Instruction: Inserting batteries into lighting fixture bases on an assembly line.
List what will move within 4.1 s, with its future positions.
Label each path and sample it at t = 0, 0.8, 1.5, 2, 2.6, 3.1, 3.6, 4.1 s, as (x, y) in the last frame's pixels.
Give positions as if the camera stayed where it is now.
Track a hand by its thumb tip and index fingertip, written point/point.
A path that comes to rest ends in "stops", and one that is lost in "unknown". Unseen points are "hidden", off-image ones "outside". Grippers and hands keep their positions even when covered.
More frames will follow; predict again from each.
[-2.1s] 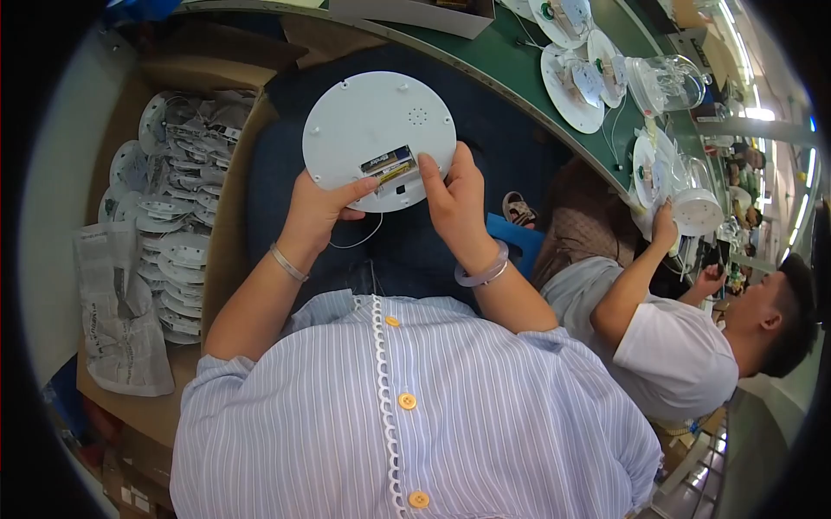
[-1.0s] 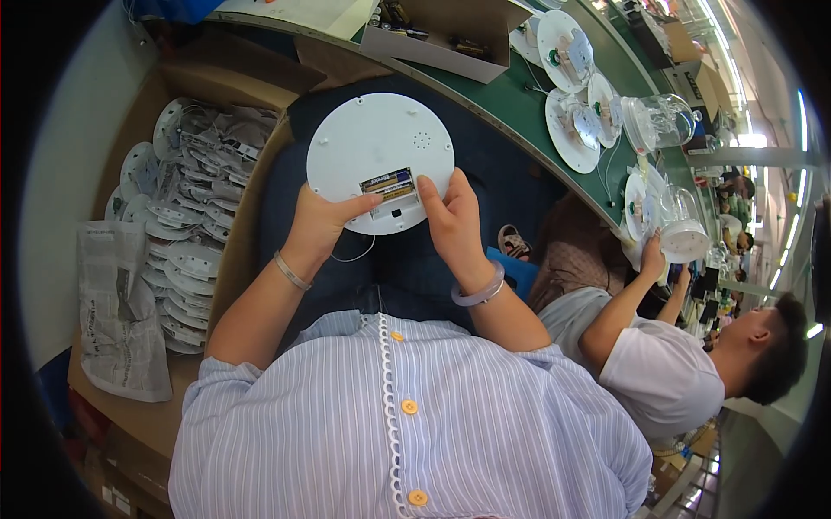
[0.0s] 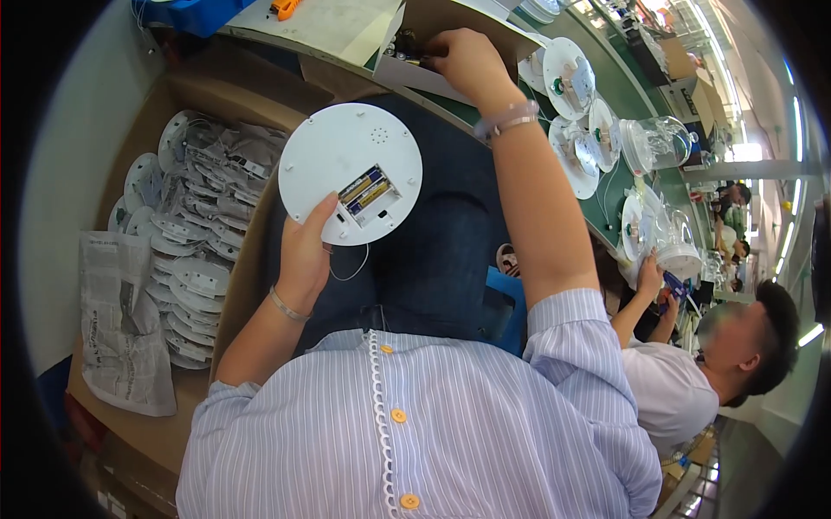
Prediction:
white round lamp base: (351, 174) (347, 165) (373, 167) (372, 171) (349, 145) (303, 131) (246, 135) (131, 435)
gold and blue AA battery: (370, 196) (368, 182) (394, 185) (390, 192) (376, 158) (323, 135) (287, 153) hidden
gold and blue AA battery: hidden (468, 40) (407, 193) (399, 202) (389, 167) (338, 140) (310, 158) hidden
left hand: (333, 197)/(329, 173) (329, 188)/(330, 166) (349, 191)/(350, 167) (351, 193)/(350, 171) (322, 177)/(327, 151) (263, 168)/(282, 137) (220, 222)/(210, 170) (211, 512)/(135, 510)
right hand: (435, 50)/(434, 43) (473, 45)/(474, 43) (428, 172)/(427, 161) (419, 188)/(420, 171) (390, 244)/(353, 189) (382, 272)/(372, 274) (391, 284)/(378, 275) (375, 321)/(352, 303)

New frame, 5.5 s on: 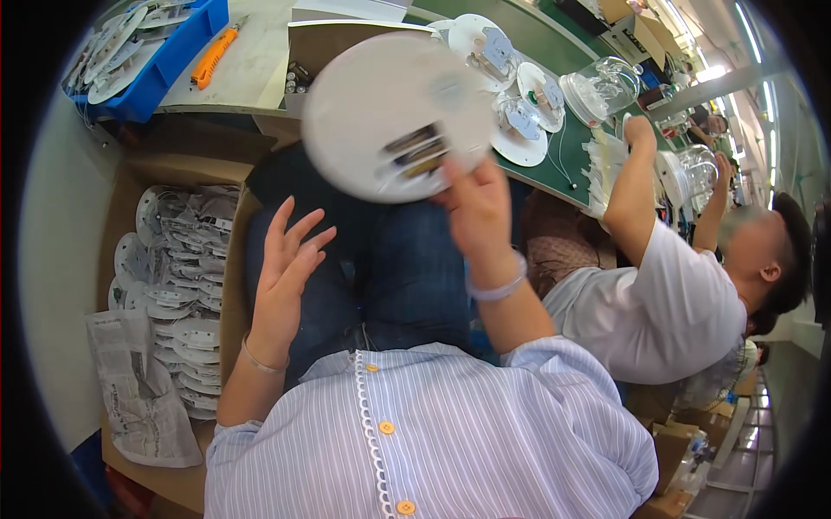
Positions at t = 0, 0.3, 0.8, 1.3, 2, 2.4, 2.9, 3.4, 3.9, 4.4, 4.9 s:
white round lamp base: (397, 117) (556, 48) (533, 60) (531, 69) (531, 69) (531, 69) (531, 69) (531, 69) (531, 69) (531, 69) hidden
white round lamp base: hidden hidden hidden hidden hidden (159, 296) (226, 195) (307, 157) (311, 196) (296, 188) (284, 186)
gold and blue AA battery: hidden hidden hidden hidden hidden hidden (354, 61) (382, 88) (422, 130) (325, 207) (338, 200)
left hand: (306, 248)/(295, 201) (290, 258)/(273, 211) (188, 256)/(170, 238) (233, 344)/(233, 323) (212, 348)/(209, 340) (137, 327)/(141, 316) (192, 239)/(198, 215) (303, 246)/(308, 204) (276, 204)/(294, 184) (244, 214)/(273, 178) (242, 221)/(264, 181)
right hand: (449, 160)/(443, 142) (566, 80)/(576, 56) (537, 86)/(541, 73) (463, 149)/(470, 121) (351, 75)/(349, 65) (350, 85)/(353, 73) (363, 67)/(363, 57) (370, 117)/(360, 101) (435, 108)/(414, 119) (341, 218)/(335, 196) (361, 209)/(347, 184)

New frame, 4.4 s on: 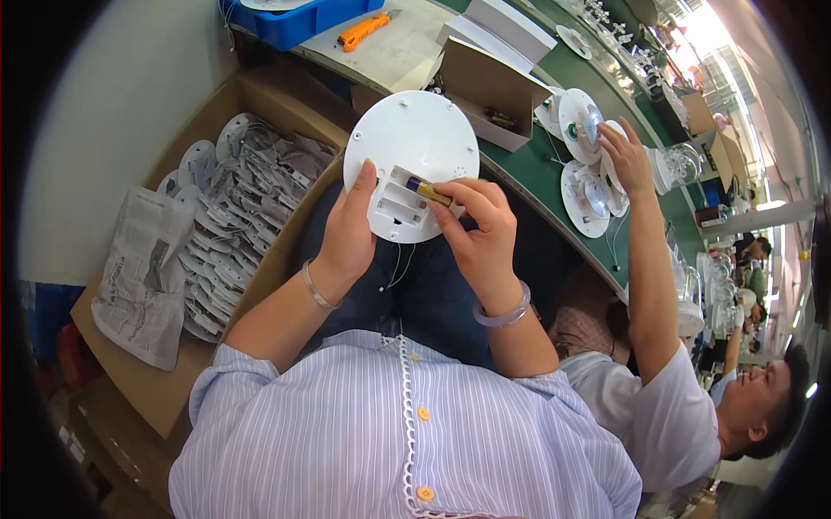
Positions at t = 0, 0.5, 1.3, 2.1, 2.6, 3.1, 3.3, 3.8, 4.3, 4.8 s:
white round lamp base: (410, 166) (405, 158) (407, 167) (386, 153) (360, 150) (366, 157) (370, 151) (388, 158) (406, 165) (411, 164)
gold and blue AA battery: (428, 192) (440, 192) (408, 175) (382, 170) (356, 163) (362, 170) (369, 163) (390, 171) (399, 173) (410, 176)
gold and blue AA battery: hidden hidden hidden hidden hidden hidden (477, 99) (437, 174) (399, 198) (404, 190)
left hand: (360, 163)/(391, 150) (361, 165)/(385, 148) (359, 163)/(392, 153) (338, 165)/(367, 149) (307, 156)/(336, 137) (314, 162)/(341, 144) (318, 154)/(350, 136) (336, 161)/(367, 144) (362, 171)/(387, 153) (381, 173)/(388, 148)
right hand: (437, 207)/(441, 186) (455, 208)/(454, 182) (421, 183)/(426, 179) (405, 168)/(433, 138) (487, 101)/(488, 93) (498, 118)/(500, 110) (476, 109)/(477, 92) (435, 187)/(430, 157) (396, 211)/(395, 191) (458, 190)/(458, 162)

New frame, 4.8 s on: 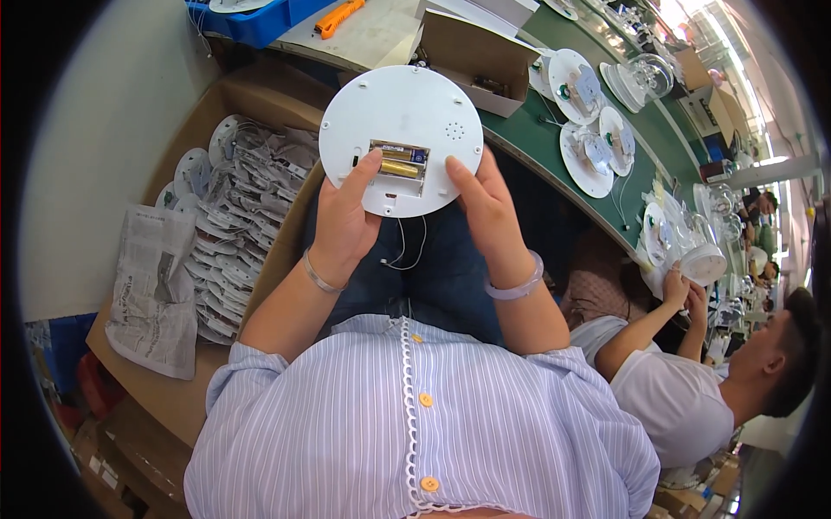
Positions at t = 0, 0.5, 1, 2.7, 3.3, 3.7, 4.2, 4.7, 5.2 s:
white round lamp base: (401, 141) (393, 141) (388, 139) (361, 139) (348, 154) (351, 145) (362, 105) (366, 115) (371, 117)
gold and blue AA battery: (401, 153) (394, 155) (390, 153) (355, 146) (346, 163) (352, 154) (374, 119) (378, 127) (385, 131)
gold and blue AA battery: (397, 169) (390, 170) (389, 169) (354, 161) (347, 177) (353, 168) (380, 133) (383, 143) (389, 147)
gold and blue AA battery: hidden hidden hidden hidden hidden hidden (423, 120) (395, 153) (394, 162)
left hand: (371, 154)/(376, 128) (370, 157)/(372, 129) (369, 156)/(365, 126) (331, 160)/(343, 141) (322, 174)/(336, 156) (322, 164)/(336, 147) (325, 131)/(342, 112) (330, 142)/(347, 119) (336, 144)/(354, 123)
right hand: (452, 162)/(450, 134) (438, 165)/(441, 138) (435, 163)/(440, 134) (447, 62)/(445, 56) (441, 67)/(431, 55) (458, 74)/(451, 68) (435, 126)/(444, 101) (415, 159)/(432, 138) (416, 141)/(423, 119)

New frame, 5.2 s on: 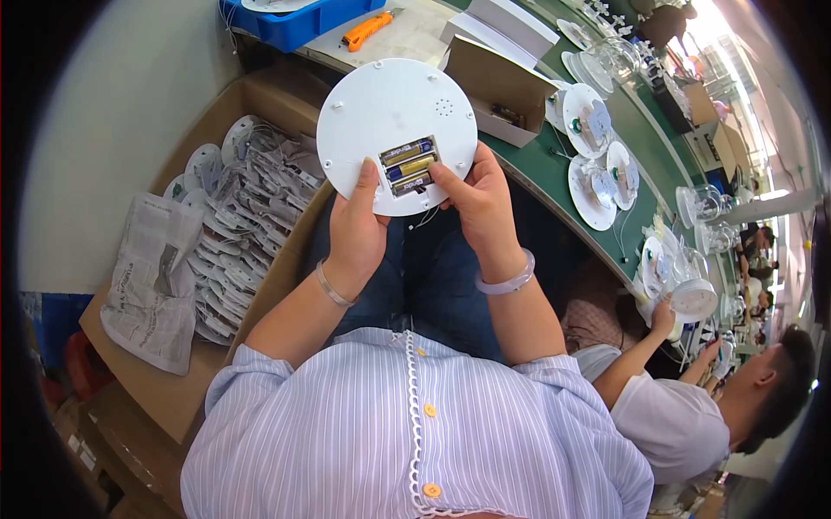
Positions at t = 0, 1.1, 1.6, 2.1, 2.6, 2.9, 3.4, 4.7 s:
white round lamp base: (396, 136) (195, 145) (193, 330) (272, 144) (550, 141) (651, 149) (624, 156) (626, 156)
left hand: (360, 160)/(378, 140) (160, 220)/(180, 170) (185, 413)/(136, 366) (208, 271)/(234, 176) (422, 221)/(418, 158) (406, 233)/(397, 173) (301, 202)/(281, 167) (207, 193)/(220, 193)
right hand: (438, 164)/(445, 143) (422, 292)/(411, 298) (429, 302)/(402, 292) (445, 288)/(423, 265) (582, 196)/(577, 179) (645, 172)/(656, 160) (615, 180)/(628, 173) (465, 98)/(473, 96)

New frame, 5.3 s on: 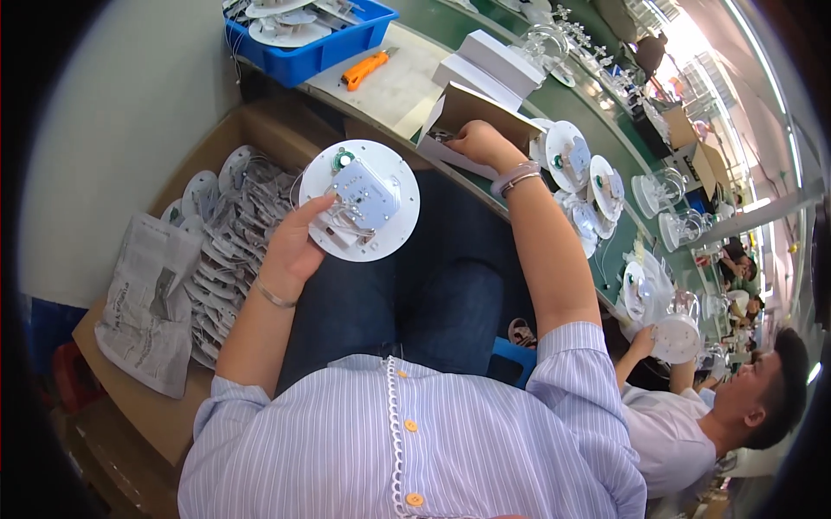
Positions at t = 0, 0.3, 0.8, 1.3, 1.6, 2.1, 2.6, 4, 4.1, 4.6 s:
white round lamp base: (358, 200) (357, 170) (408, 172) (430, 230) (411, 204) (416, 195) (413, 200) (372, 196) (370, 194) (352, 179)
gold and blue AA battery: hidden (461, 135) (495, 181) (498, 187) (500, 190) (449, 202) (422, 211) (381, 210) (378, 208) (361, 189)
left hand: (330, 198)/(341, 181) (354, 203)/(348, 169) (397, 233)/(423, 219) (363, 220)/(387, 191) (379, 216)/(389, 196) (404, 230)/(404, 198) (394, 228)/(404, 200) (364, 236)/(364, 209) (361, 234)/(362, 208) (342, 216)/(340, 189)
right hand: (446, 144)/(459, 144) (474, 125)/(476, 126) (496, 143)/(475, 159) (479, 189)/(455, 187) (490, 176)/(483, 158) (450, 212)/(451, 199) (442, 219)/(437, 198) (395, 204)/(412, 162) (391, 200)/(407, 158) (447, 130)/(461, 127)

